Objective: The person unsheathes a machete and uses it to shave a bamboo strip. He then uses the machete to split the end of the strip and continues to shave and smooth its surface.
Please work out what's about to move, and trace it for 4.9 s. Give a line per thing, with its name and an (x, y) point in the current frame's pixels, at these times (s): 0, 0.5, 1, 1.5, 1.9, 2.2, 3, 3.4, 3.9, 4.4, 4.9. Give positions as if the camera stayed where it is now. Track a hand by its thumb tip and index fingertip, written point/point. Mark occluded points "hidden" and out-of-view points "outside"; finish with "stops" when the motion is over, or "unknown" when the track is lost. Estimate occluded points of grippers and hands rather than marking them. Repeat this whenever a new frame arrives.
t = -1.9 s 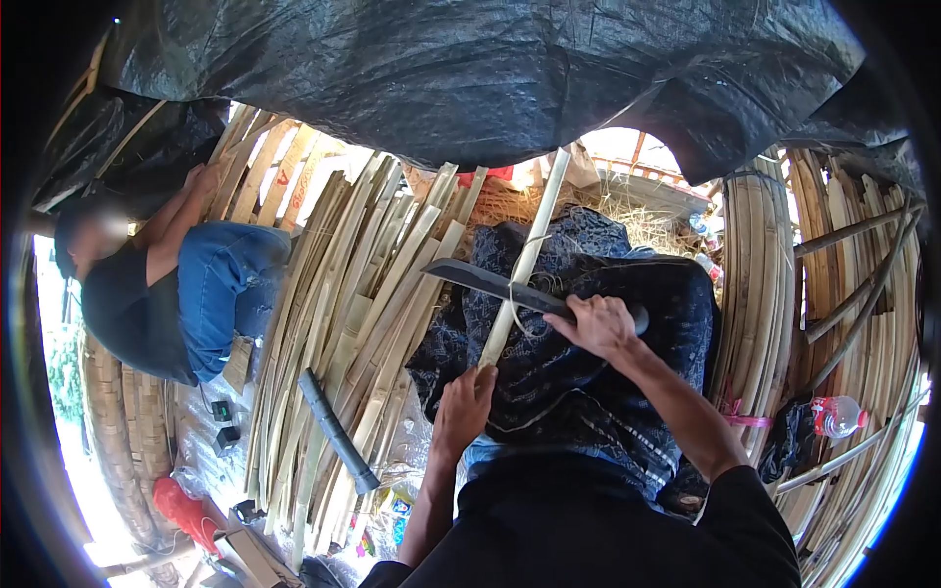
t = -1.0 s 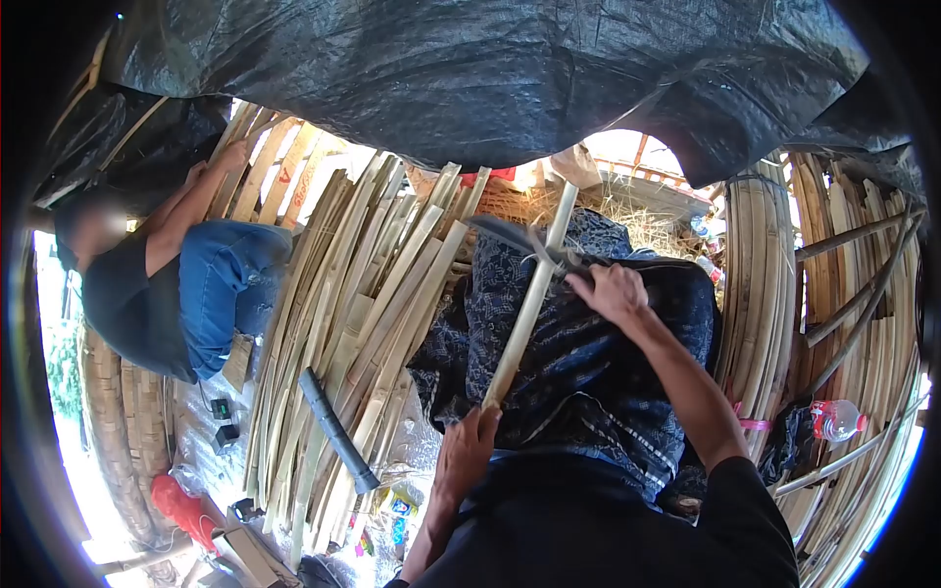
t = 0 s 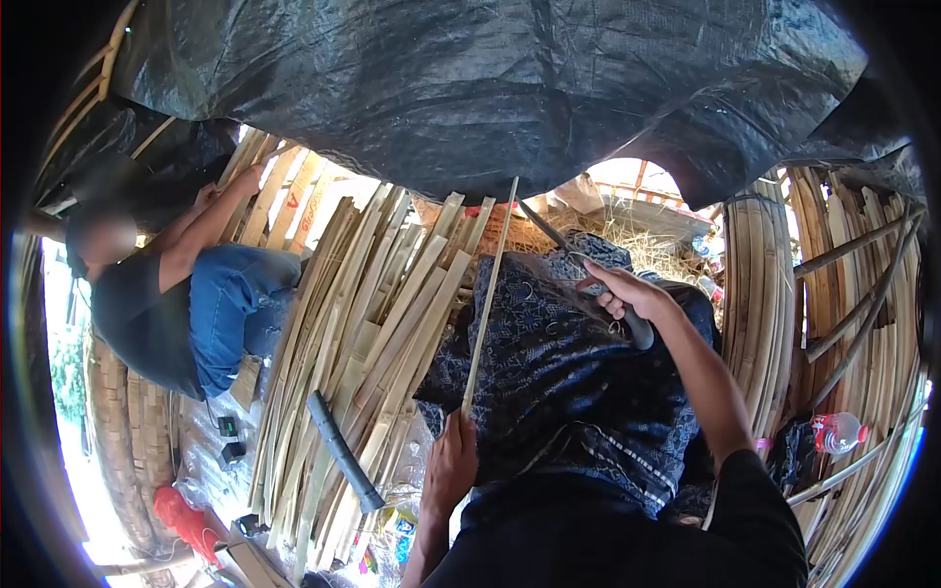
black-handled machete: (578, 260) (510, 314) (496, 365) (515, 326) (523, 305) (538, 260) (644, 235) (678, 239) (663, 273) (660, 333) (629, 324)
long pale bamboo strip: (481, 338) (501, 322) (504, 330) (493, 371) (492, 375) (494, 384) (499, 352) (536, 334) (536, 332) (535, 329) (520, 311)
left hand: (473, 425)/(466, 413) (494, 411)/(482, 397) (497, 395)/(486, 398) (475, 472)/(468, 478) (473, 489)/(465, 493) (470, 501)/(462, 501) (467, 475)/(458, 476) (495, 449)/(480, 450) (497, 448)/(481, 444) (496, 447)/(480, 434) (482, 394)/(477, 398)
right hand: (588, 257)/(584, 289) (541, 357)/(562, 344) (514, 388)/(541, 366) (535, 348)/(561, 335) (540, 325)/(567, 318) (552, 282)/(574, 276) (644, 229)/(626, 251) (665, 252)/(656, 259) (669, 286)/(639, 249) (668, 341)/(631, 339) (638, 378)/(622, 373)

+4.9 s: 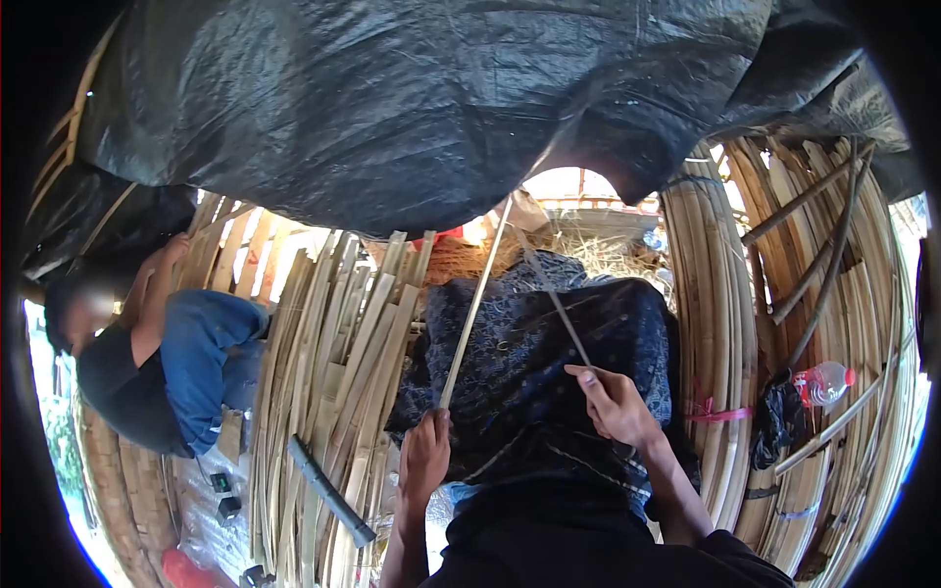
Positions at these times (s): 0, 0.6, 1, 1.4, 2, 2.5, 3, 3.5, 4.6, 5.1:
black-handled machete: (568, 323) (456, 375) (460, 373) (458, 374) (462, 362) (478, 327) (476, 331) (472, 333) (500, 273) (450, 351)
long pale bamboo strip: (466, 331) (467, 330) (466, 341) (463, 350) (465, 337) (457, 377) (456, 364) (460, 347) (448, 369) (456, 349)
left hand: (442, 414)/(440, 419) (448, 415)/(447, 408) (455, 409)/(448, 404) (454, 413)/(448, 422) (452, 394)/(446, 405) (440, 468)/(436, 477) (438, 456)/(432, 460) (442, 413)/(443, 415) (437, 414)/(431, 419) (456, 376)/(443, 382)
right hand: (583, 373)/(573, 372) (480, 400)/(490, 364) (490, 402)/(517, 389) (486, 399)/(509, 379) (491, 385)/(516, 374) (494, 354)/(519, 337) (499, 356)/(522, 340) (492, 355)/(519, 343) (533, 311)/(518, 297) (482, 374)/(503, 358)

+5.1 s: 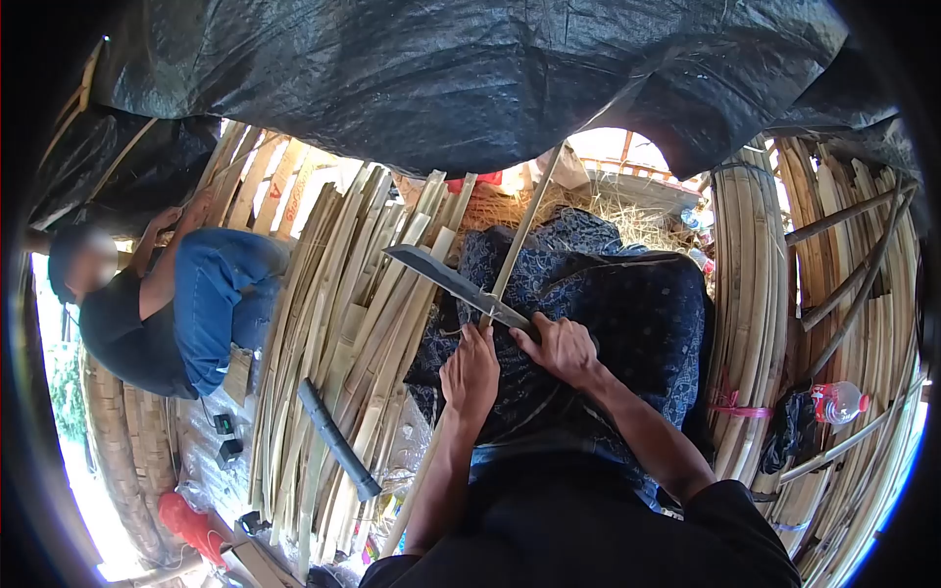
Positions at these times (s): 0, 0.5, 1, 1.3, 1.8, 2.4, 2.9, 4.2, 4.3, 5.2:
black-handled machete: (487, 303) (522, 272) (490, 314) (488, 318) (490, 312) (512, 281) (543, 250) (490, 319) (486, 322) (494, 351)
long pale bamboo strip: (493, 301) (478, 361) (483, 334) (485, 323) (469, 377) (443, 419) (403, 447) (496, 322) (492, 327) (490, 336)
left hand: (490, 331)/(473, 336) (468, 407)/(457, 413) (477, 368)/(467, 372) (478, 354)/(465, 360) (458, 429)/(446, 436) (415, 507)/(400, 510) (374, 544)/(372, 551) (484, 362)/(474, 372) (478, 374)/(470, 386) (470, 403)/(463, 405)
right hand: (517, 332)/(541, 317) (544, 296)/(571, 290) (524, 341)/(538, 321) (512, 342)/(541, 334) (514, 338)/(542, 335) (532, 313)/(554, 302) (543, 280)/(562, 269) (517, 341)/(537, 318) (515, 344)/(537, 319) (527, 368)/(553, 349)

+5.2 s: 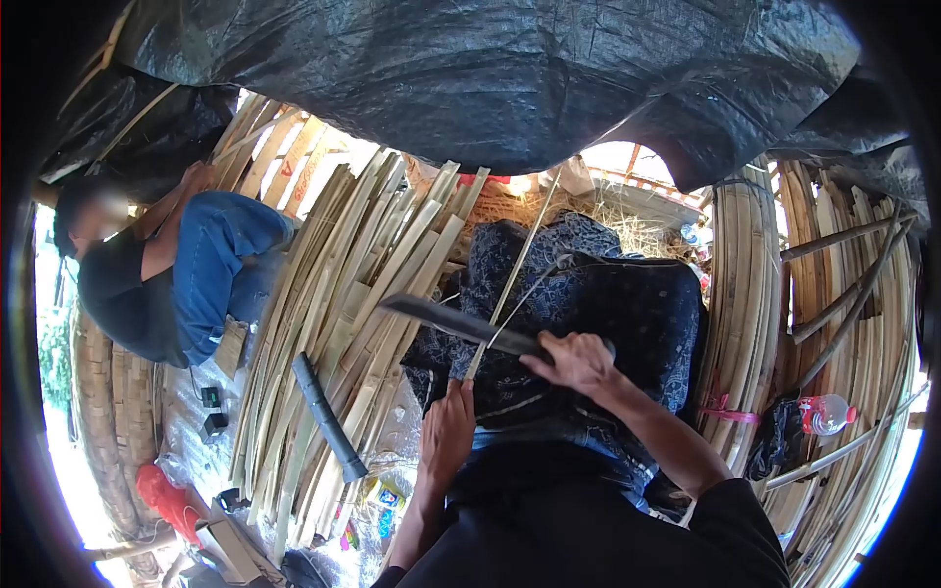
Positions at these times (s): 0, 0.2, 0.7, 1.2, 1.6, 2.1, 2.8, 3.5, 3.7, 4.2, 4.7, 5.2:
black-handled machete: (494, 337) (506, 294) (511, 306) (514, 306) (564, 216) (713, 218) hidden (903, 241) (781, 170) (688, 145) (681, 135) (795, 102)
long pale bamboo strip: (493, 320) (491, 319) (487, 327) (481, 339) (476, 347) (529, 308) (776, 207) (763, 152) (716, 154) (658, 161) (663, 138) (692, 141)
left hand: (468, 384)/(459, 387) (467, 390)/(456, 384) (464, 403)/(457, 391) (447, 432)/(448, 435) (423, 442)/(437, 467) (442, 397)/(432, 399) (727, 215)/(720, 192) (710, 210)/(708, 199) (650, 201)/(645, 195) (620, 213)/(620, 182) (700, 95)/(688, 68) (721, 96)/(707, 95)
right hand: (526, 355)/(551, 339) (531, 323)/(555, 316) (534, 331)/(557, 318) (549, 321)/(569, 306) (584, 238)/(594, 272) (682, 258)/(654, 255) unknown

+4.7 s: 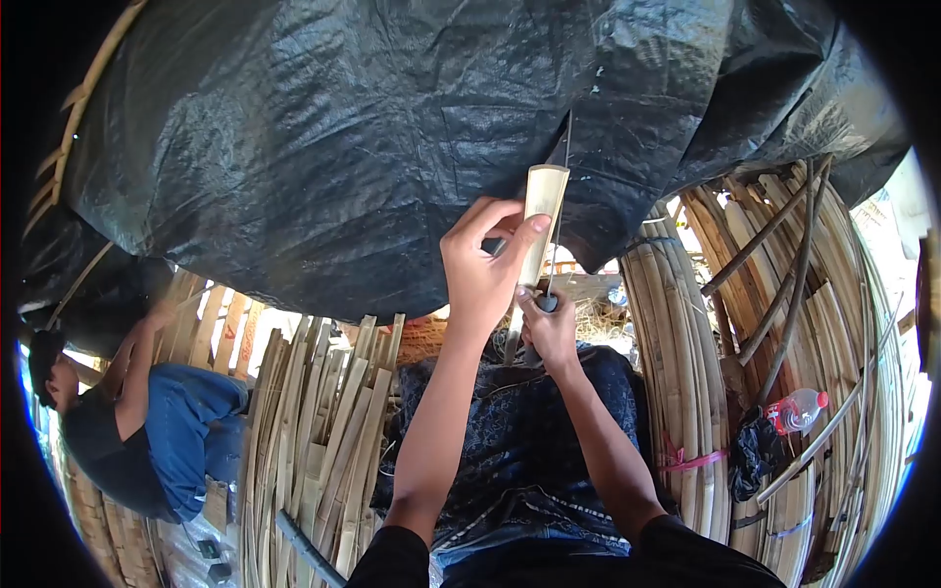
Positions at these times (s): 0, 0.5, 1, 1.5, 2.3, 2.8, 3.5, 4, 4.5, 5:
black-handled machete: (556, 243) (627, 203) (623, 217) (622, 218) (621, 220) (631, 215) (645, 208) (624, 217) (619, 219) (613, 213)
long pale bamboo strip: (529, 265) (547, 270) (545, 278) (546, 279) (545, 279) (545, 281) (589, 300) (579, 310) (577, 301) (571, 295)
left hand: (543, 222)/(527, 196) (565, 212)/(553, 214) (567, 216)/(551, 217) (569, 214)/(552, 214) (566, 216)/(549, 214) (566, 216)/(549, 217) (682, 45)/(667, 60) (662, 102)/(612, 148) (661, 61)/(641, 102) (682, 67)/(660, 93)
right hand: (518, 289)/(519, 292) (658, 247)/(621, 292) (652, 242)/(604, 294) unknown

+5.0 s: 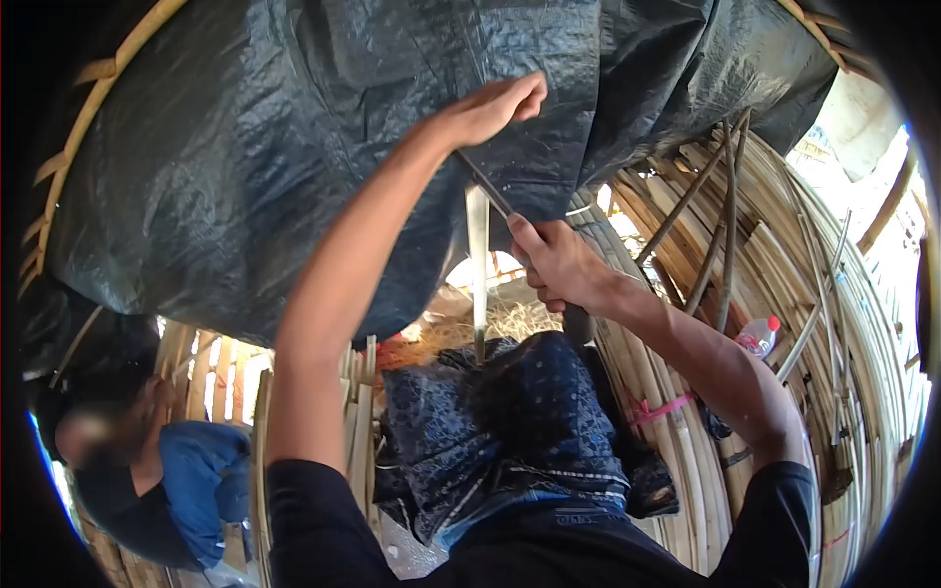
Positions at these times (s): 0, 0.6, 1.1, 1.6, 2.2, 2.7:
black-handled machete: (500, 203) (507, 202) (488, 202) (484, 239) (567, 212) (531, 265)
long pale bamboo strip: (479, 268) (482, 273) (469, 270) (470, 286) (481, 244) (501, 288)
left hand: (536, 80)/(526, 104) (537, 74)/(530, 105) (493, 0)/(504, 24) (486, 276)/(490, 272) (500, 235)/(503, 245) (504, 281)/(513, 285)
right hand: (511, 215)/(534, 262) (521, 218)/(537, 270) (511, 217)/(522, 269) (526, 276)/(526, 327) (624, 282)/(594, 350) (569, 312)/(565, 358)

